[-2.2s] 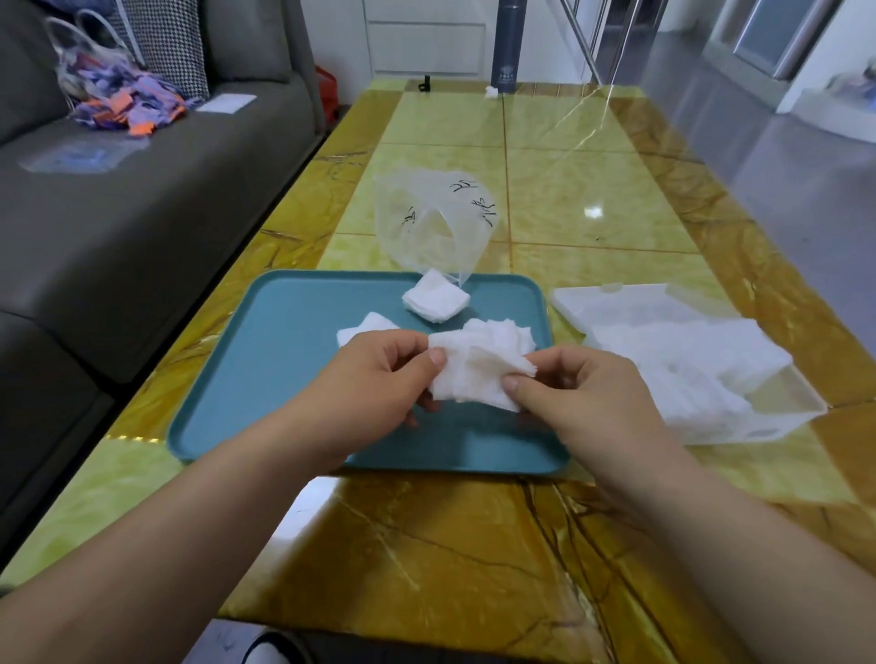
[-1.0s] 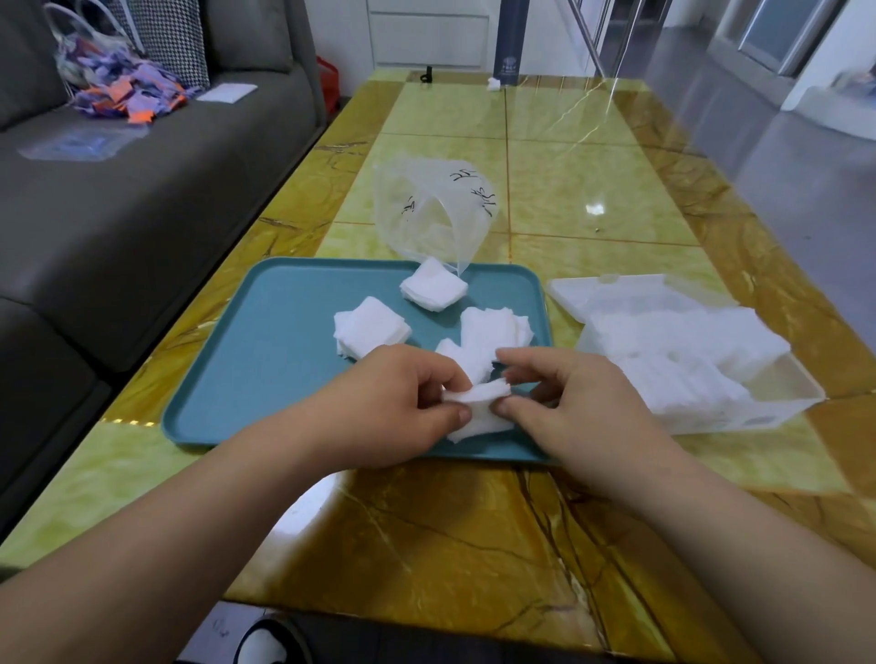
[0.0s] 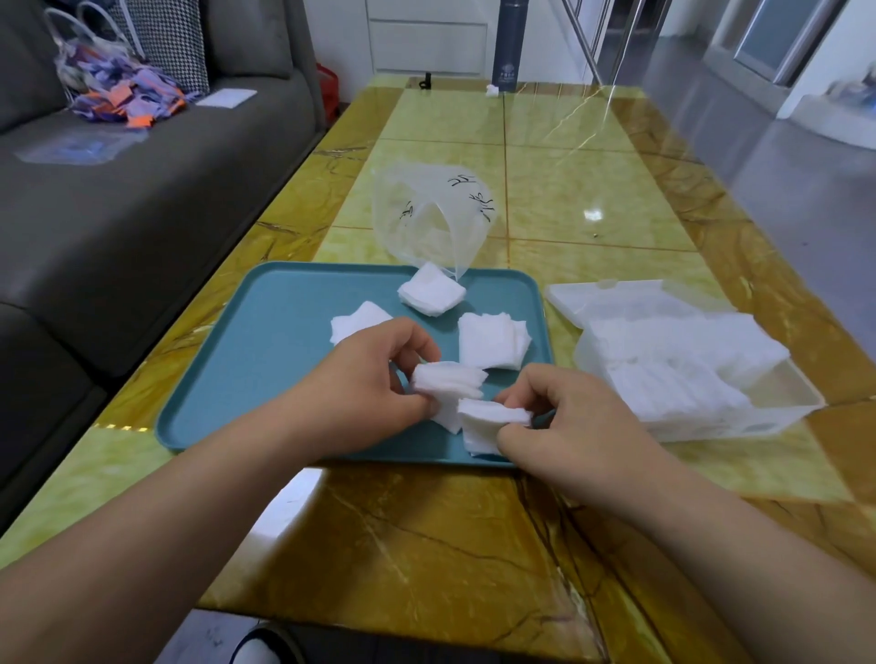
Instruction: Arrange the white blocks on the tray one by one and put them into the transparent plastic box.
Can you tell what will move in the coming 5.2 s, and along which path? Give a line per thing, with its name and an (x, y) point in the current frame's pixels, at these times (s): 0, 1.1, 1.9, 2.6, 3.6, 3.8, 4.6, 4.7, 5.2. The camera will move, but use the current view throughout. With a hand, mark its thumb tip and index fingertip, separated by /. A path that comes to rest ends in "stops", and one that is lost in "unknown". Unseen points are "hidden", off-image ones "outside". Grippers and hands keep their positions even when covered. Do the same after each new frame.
white cotton pad stack: (489, 424) (465, 393) (468, 394) (466, 398) (456, 374) (483, 350) (810, 356) (807, 357) (761, 371)
left hand: (435, 399)/(436, 368) (431, 397)/(444, 377) (442, 393)/(429, 358) (443, 395)/(441, 383) (450, 391)/(451, 383) (483, 371)/(482, 350) (747, 381)/(767, 372) (760, 399)/(784, 382) (763, 425)/(722, 419)
right hand: (504, 433)/(510, 426) (473, 415)/(455, 382) (486, 379)/(471, 375) (452, 413)/(459, 386) (457, 361)/(455, 334) (486, 390)/(499, 317) (782, 362)/(819, 385) (784, 352)/(826, 398) (757, 386)/(748, 356)

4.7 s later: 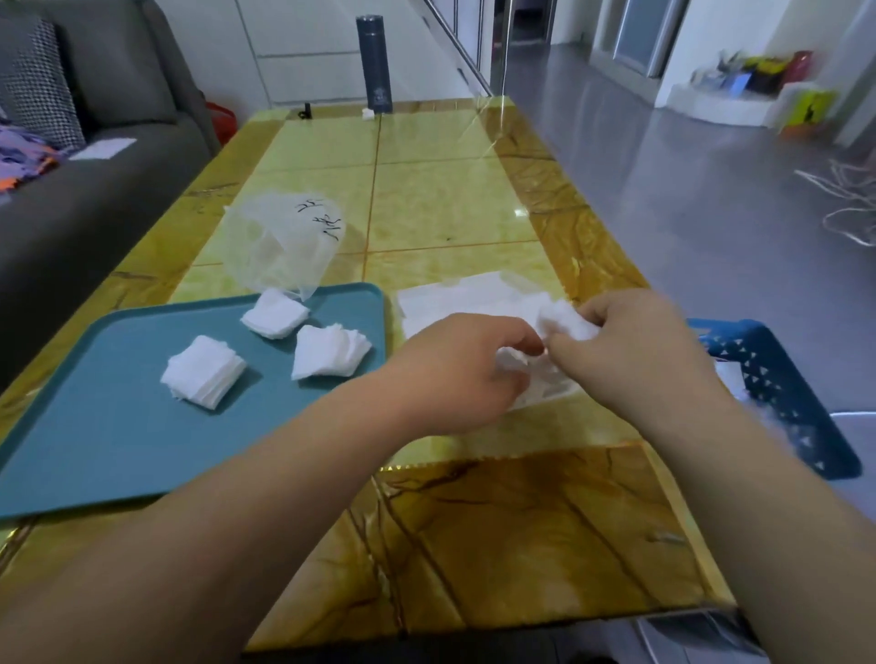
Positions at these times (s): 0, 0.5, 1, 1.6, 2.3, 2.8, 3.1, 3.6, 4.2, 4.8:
white cotton pad stack: (564, 323) (547, 341) hidden hidden hidden hidden hidden hidden hidden hidden
uneven white cotton pad stack: (330, 350) (330, 350) (330, 350) (341, 350) (311, 386) (310, 375) (299, 370) (297, 391) (300, 410) (310, 409)
left hand: (526, 366)/(548, 348) (538, 388)/(515, 389) (492, 371)/(515, 375) (311, 381)/(328, 351) (272, 395)/(260, 350) (278, 383)/(265, 346) (250, 367)/(242, 364) (258, 386)/(263, 379) (264, 429)/(269, 404) (260, 400)/(262, 392)
right hand: (545, 321)/(584, 356) (543, 354)/(538, 329) (529, 374)/(531, 381) (334, 365)/(327, 308) (307, 383)/(299, 347) (320, 393)/(312, 350) (300, 396)/(310, 347) (283, 397)/(282, 365) (293, 401)/(267, 389) (295, 391)/(287, 376)

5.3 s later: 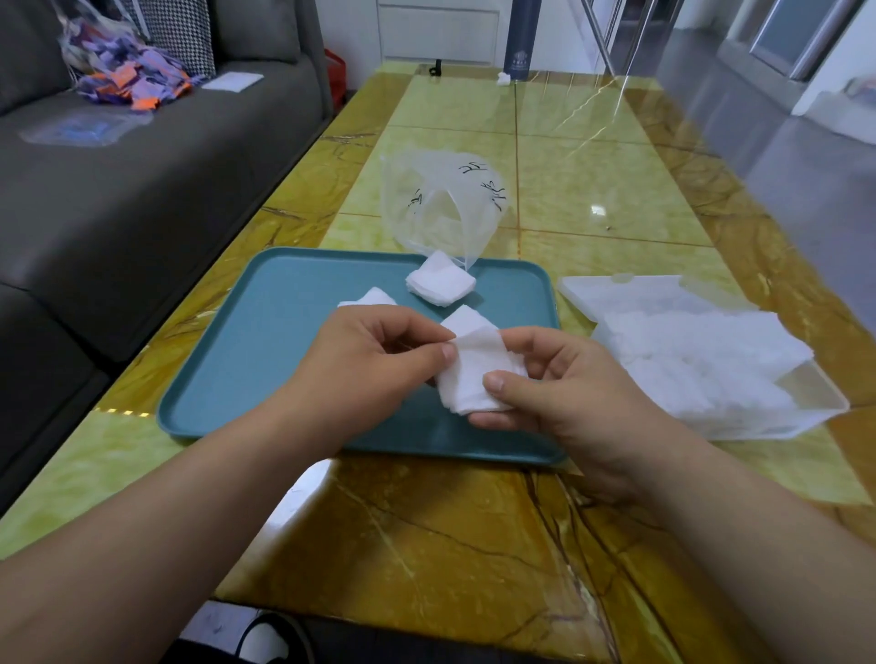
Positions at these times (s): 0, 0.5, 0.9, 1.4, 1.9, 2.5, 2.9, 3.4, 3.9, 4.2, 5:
left hand: (444, 351)/(451, 347) (449, 362)/(456, 361) (451, 350)/(456, 346) (457, 343)/(457, 344) (429, 319)/(426, 322) (455, 348)/(461, 349) (463, 347)/(468, 337) (438, 323)/(441, 322) (470, 360)/(473, 357) (474, 360)/(467, 324) (475, 377)/(467, 380)
right hand: (488, 387)/(477, 351) (489, 383)/(476, 336) (491, 407)/(469, 345) (472, 409)/(477, 320) (478, 407)/(473, 342) (477, 403)/(471, 337) (480, 398)/(463, 348) (516, 340)/(488, 334) (507, 355)/(469, 346) (490, 380)/(474, 338) (506, 366)/(484, 343)

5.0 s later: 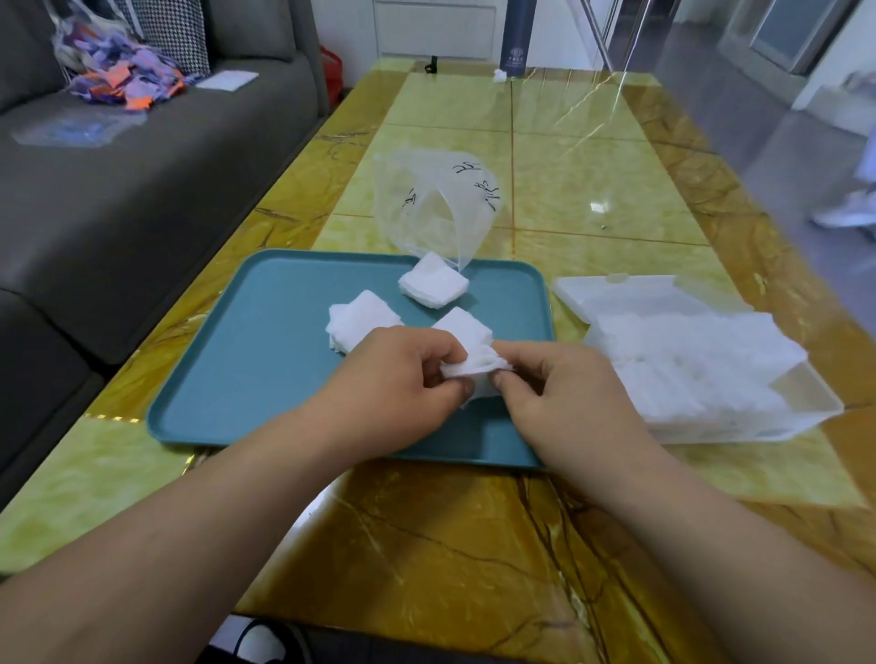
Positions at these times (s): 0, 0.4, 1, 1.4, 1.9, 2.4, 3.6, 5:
uneven white cotton pad stack: (475, 371) (486, 382) (498, 355) (498, 350) (504, 345) (506, 342) (473, 369) (464, 376)
left hand: (467, 380)/(459, 383) (451, 361)/(479, 331) (446, 385)/(436, 364) (434, 369)/(433, 350) (423, 351)/(416, 354) (423, 333)/(416, 327) (469, 382)/(461, 340) (454, 387)/(464, 373)
right hand: (498, 369)/(476, 346) (504, 396)/(491, 391) (515, 359)/(509, 361) (518, 352)/(507, 353) (524, 349)/(511, 352) (525, 346)/(510, 345) (496, 369)/(479, 352) (484, 375)/(476, 355)

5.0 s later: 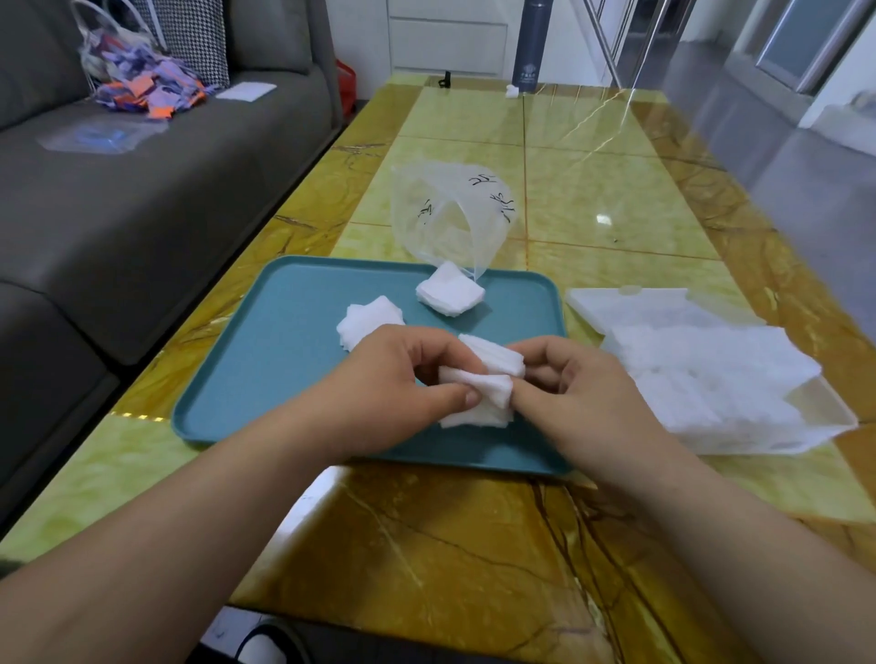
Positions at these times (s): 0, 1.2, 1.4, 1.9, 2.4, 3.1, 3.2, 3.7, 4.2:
uneven white cotton pad stack: (482, 383) (484, 384) (487, 377) (715, 352) outside (785, 378) hidden hidden hidden
left hand: (472, 394)/(482, 381) (483, 400)/(471, 381) (480, 384)/(472, 369) (699, 372)/(719, 350) (836, 411)/(843, 399) (786, 424)/(782, 420) (752, 407)/(769, 406) (750, 407)/(771, 419) (457, 358)/(464, 338)
right hand: (502, 384)/(494, 363) (511, 387)/(497, 342) (512, 379)/(504, 342) (716, 365)/(715, 363) outside (789, 400)/(799, 392) (786, 401)/(815, 414) (776, 394)/(792, 415) (520, 352)/(518, 317)

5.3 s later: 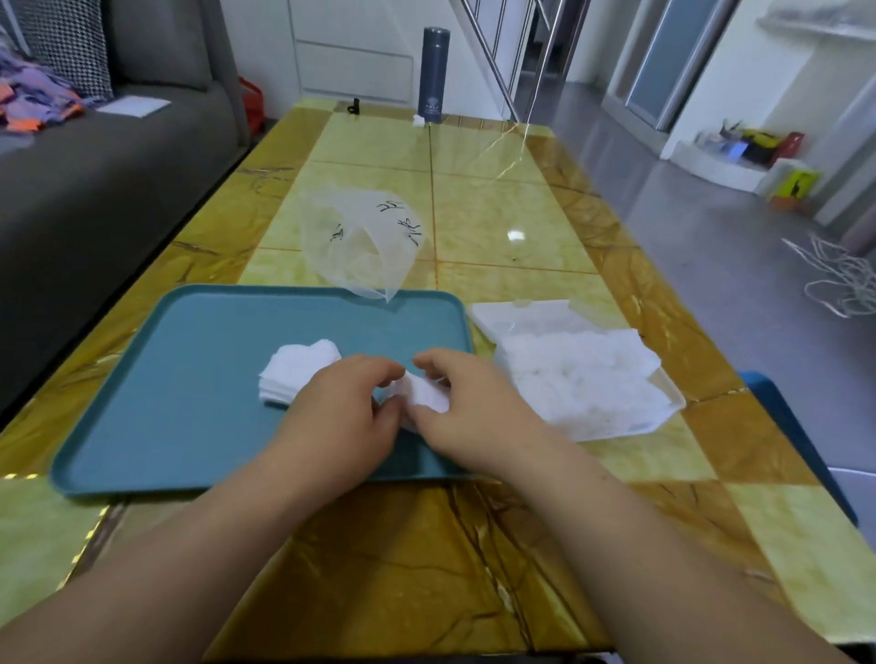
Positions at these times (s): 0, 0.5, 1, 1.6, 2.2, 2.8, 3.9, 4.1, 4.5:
square white cotton pad stack: (419, 397) (416, 408) (417, 408) (404, 407) (404, 405) (403, 398) (460, 348) (445, 361) (409, 385)
left hand: (397, 391)/(404, 366) (400, 414)/(393, 388) (403, 418)/(396, 397) (369, 411)/(378, 397) (374, 407)/(388, 391) (382, 402)/(384, 346) (427, 405)/(420, 404) (403, 396)/(419, 387) (387, 382)/(391, 372)
right hand: (410, 402)/(414, 355) (420, 409)/(415, 389) (429, 409)/(413, 358) (438, 399)/(422, 394) (437, 385)/(409, 380) (406, 447)/(403, 403) (469, 352)/(467, 341) (452, 369)/(447, 352) (435, 384)/(409, 364)

